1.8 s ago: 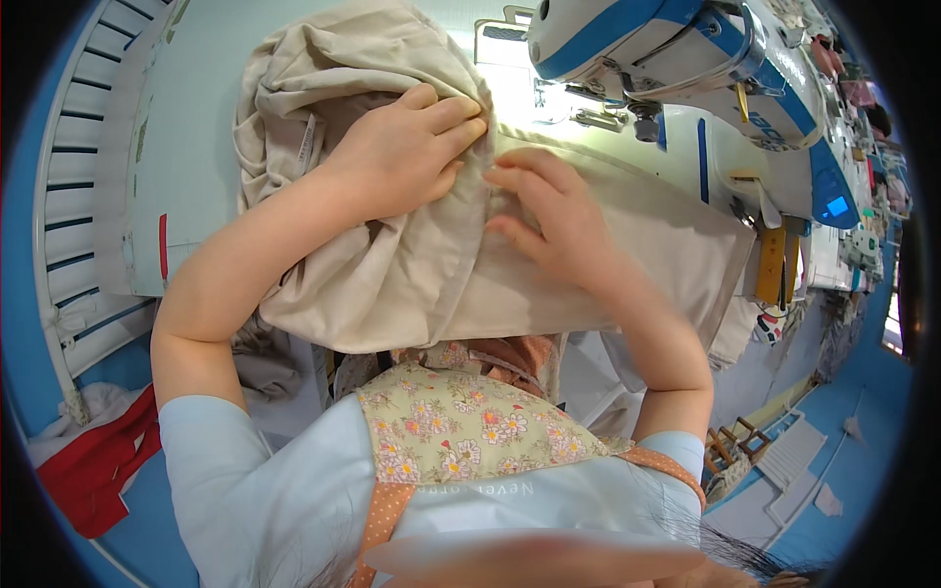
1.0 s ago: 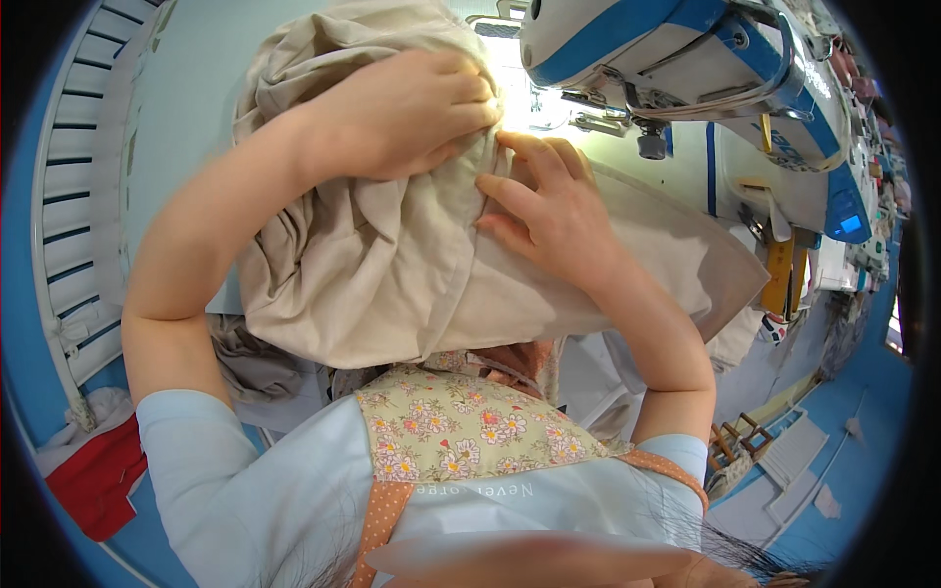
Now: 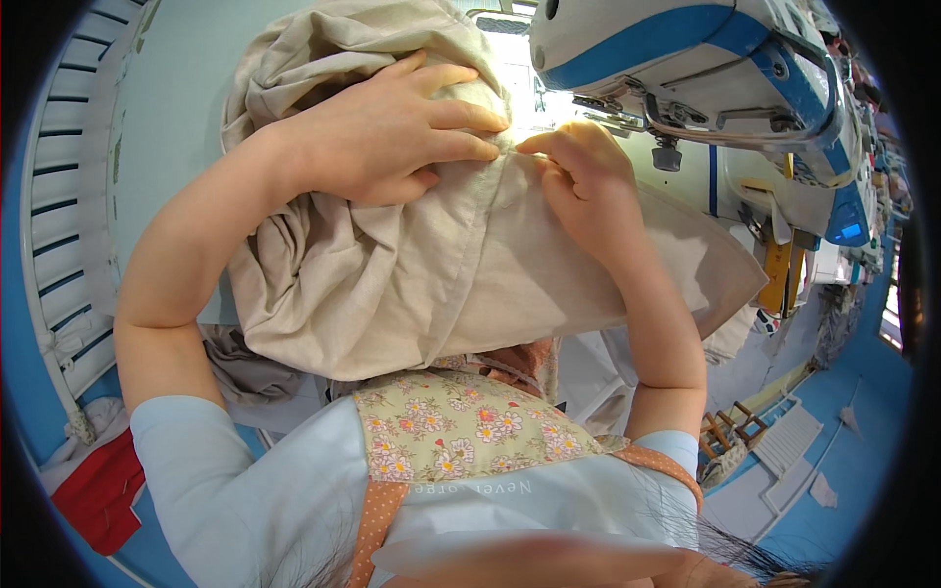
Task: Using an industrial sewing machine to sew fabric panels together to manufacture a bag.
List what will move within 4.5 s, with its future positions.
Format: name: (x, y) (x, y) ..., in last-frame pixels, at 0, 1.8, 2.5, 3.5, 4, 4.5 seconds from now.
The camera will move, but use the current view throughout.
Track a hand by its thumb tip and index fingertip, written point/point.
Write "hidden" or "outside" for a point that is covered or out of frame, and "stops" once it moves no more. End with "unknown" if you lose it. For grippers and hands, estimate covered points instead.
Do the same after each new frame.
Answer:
beige fabric piece: (438, 232) (446, 223) (465, 201) (467, 219) stops
left hand: (419, 166)/(490, 151) (439, 179)/(507, 138) (468, 148)/(528, 116) (481, 136)/(529, 107) (438, 347)/(442, 307) (438, 318)/(446, 307)
right hand: (542, 168)/(525, 145) (555, 180)/(527, 156) (576, 146)/(549, 121) (603, 179)/(597, 137) (579, 291)/(588, 266) (487, 301)/(480, 296)

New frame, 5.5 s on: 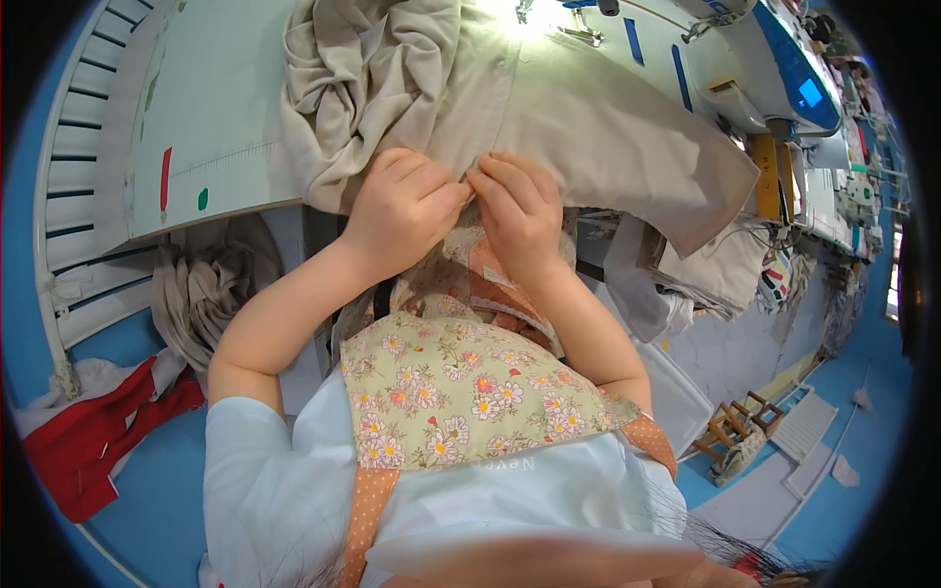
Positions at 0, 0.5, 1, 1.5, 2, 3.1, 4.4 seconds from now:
beige fabric piece: (478, 103) (490, 73) (503, 94) (505, 97) (501, 99) (509, 90) (514, 74)
left hand: (455, 200)/(458, 193) (619, 134)/(631, 115) (466, 145)/(504, 107) (460, 147)/(503, 111) (465, 156)/(500, 134) (466, 158)/(506, 120) (476, 85)/(514, 59)
right hand: (480, 194)/(476, 174) (489, 205)/(483, 185) (515, 217)/(508, 191) (516, 213)/(511, 191) (514, 219)/(510, 195) (507, 228)/(513, 202) (537, 156)/(525, 129)

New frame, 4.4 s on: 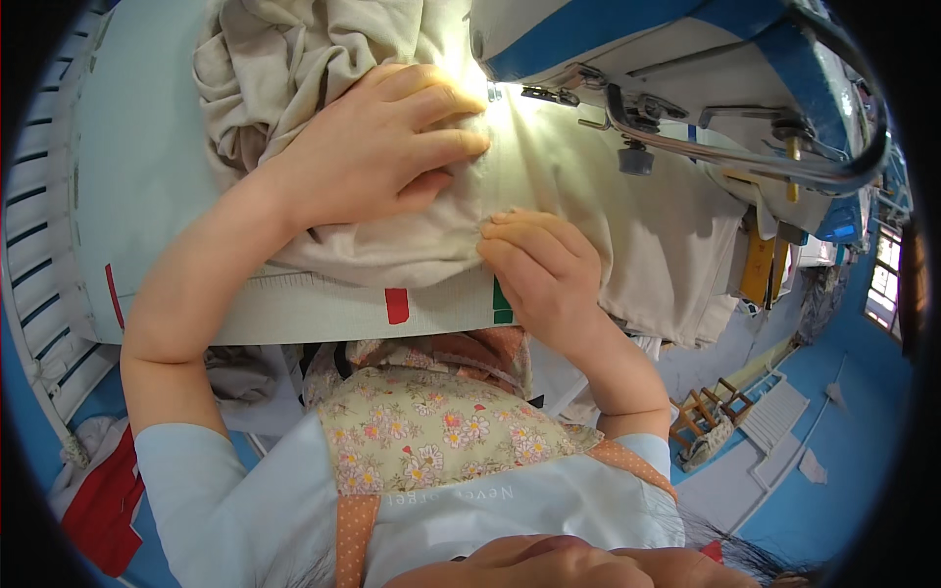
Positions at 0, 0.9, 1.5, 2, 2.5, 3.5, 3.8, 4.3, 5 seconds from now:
beige fabric piece: (478, 162) (442, 120) (435, 130) (440, 120) (426, 96) (396, 57) (385, 46) (374, 33) (374, 37)
left hand: (428, 175)/(479, 142) (401, 259)/(429, 218) (434, 245)/(460, 218) (424, 243)/(469, 207) (440, 207)/(475, 177) (445, 168)/(478, 133) (443, 151)/(480, 119) (440, 122)/(476, 98) (442, 132)/(478, 108)
right hand: (499, 271)/(487, 243) (489, 217)/(483, 195) (488, 247)/(477, 228) (489, 251)/(484, 227) (503, 216)/(488, 191) (518, 181)/(497, 153) (519, 169)/(497, 138) (515, 160)/(500, 120) (516, 159)/(504, 120)

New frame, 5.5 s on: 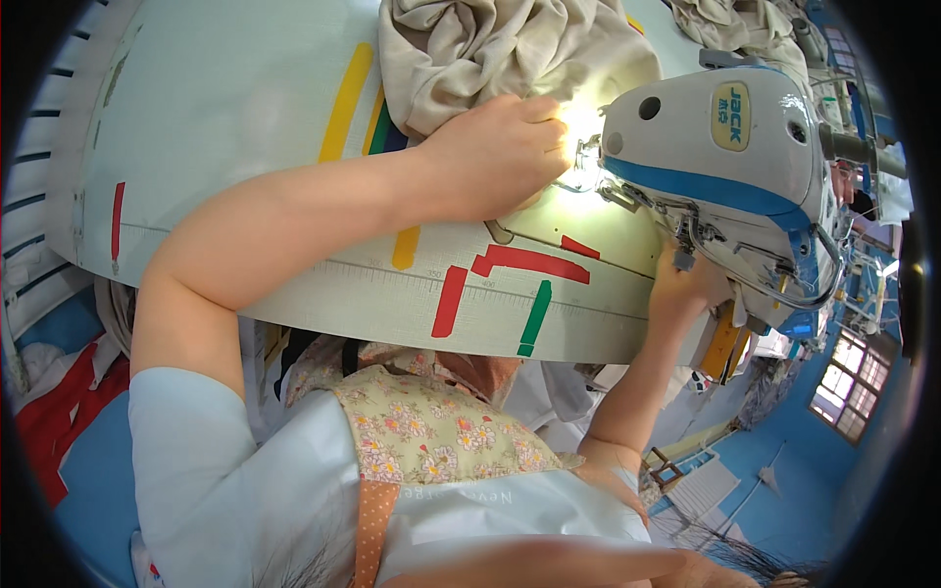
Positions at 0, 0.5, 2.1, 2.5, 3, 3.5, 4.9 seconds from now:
beige fabric piece: (507, 51) outside hidden hidden hidden hidden hidden
beige fabric piece: hidden hidden outside outside outside (312, 143) (283, 296)
left hand: (533, 176)/(533, 170) outside (410, 37)/(419, 14) outside outside (262, 212)/(245, 163) (269, 188)/(282, 152)
right hand: (660, 245)/(670, 241) (656, 212)/(662, 202) (395, 247)/(392, 241) (358, 208)/(354, 202) (382, 198)/(376, 186) (422, 171)/(403, 149) (458, 213)/(457, 208)

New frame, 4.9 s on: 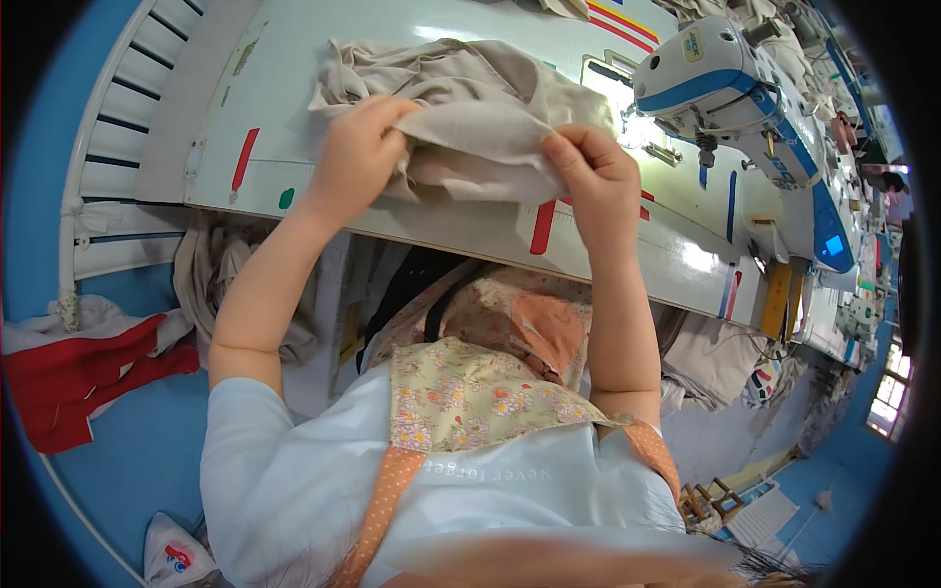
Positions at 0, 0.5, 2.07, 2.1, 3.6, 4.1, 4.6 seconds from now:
beige fabric piece: (463, 118) (460, 112) (447, 244) (447, 241) (424, 230) (400, 237) (374, 258)
left hand: (406, 128)/(417, 105) (436, 116)/(431, 123) (448, 184)/(469, 163) (445, 187)/(465, 168) (439, 253)/(473, 242) (384, 231)/(416, 214) (301, 234)/(340, 188)
right hand: (548, 137)/(545, 140) (494, 137)/(501, 117) (540, 202)/(481, 156) (527, 209)/(483, 164) (493, 266)/(495, 248) (512, 207)/(504, 167) (472, 271)/(464, 240)

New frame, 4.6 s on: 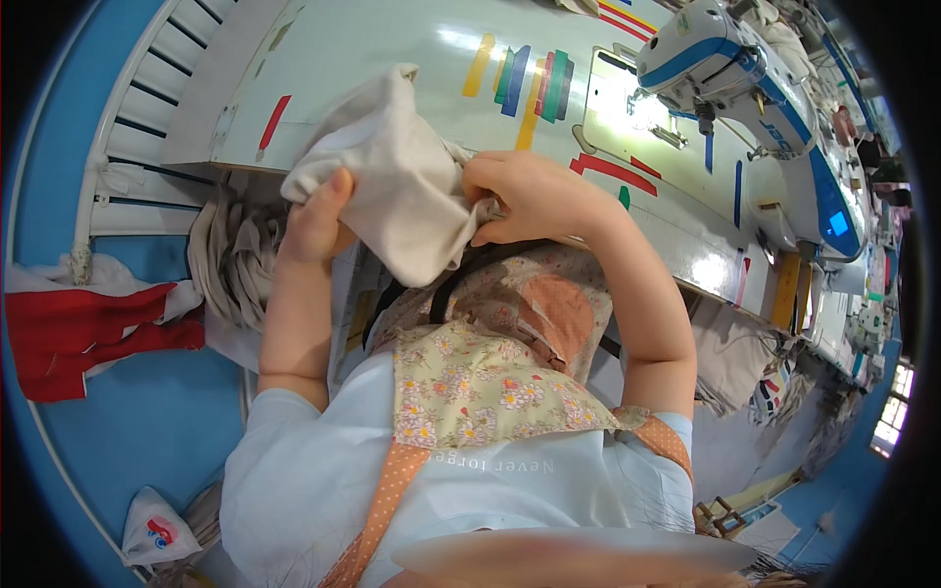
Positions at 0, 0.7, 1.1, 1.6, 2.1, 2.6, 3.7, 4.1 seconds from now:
beige fabric piece: (394, 176) (288, 166) (287, 141) (438, 150) (442, 141) (398, 122) (484, 150) (488, 144)
left hand: (324, 178)/(365, 143) (125, 201)/(146, 112) (114, 133)/(152, 35) (387, 61)/(410, 61) (473, 174)/(468, 138) outside (581, 114)/(573, 96) (588, 120)/(586, 105)
right hand: (484, 234)/(478, 202) (483, 222)/(503, 214) (511, 234)/(529, 219) (562, 200)/(563, 182) (598, 214)/(597, 196) (508, 213)/(513, 188) (570, 187)/(592, 148) (573, 194)/(591, 153)

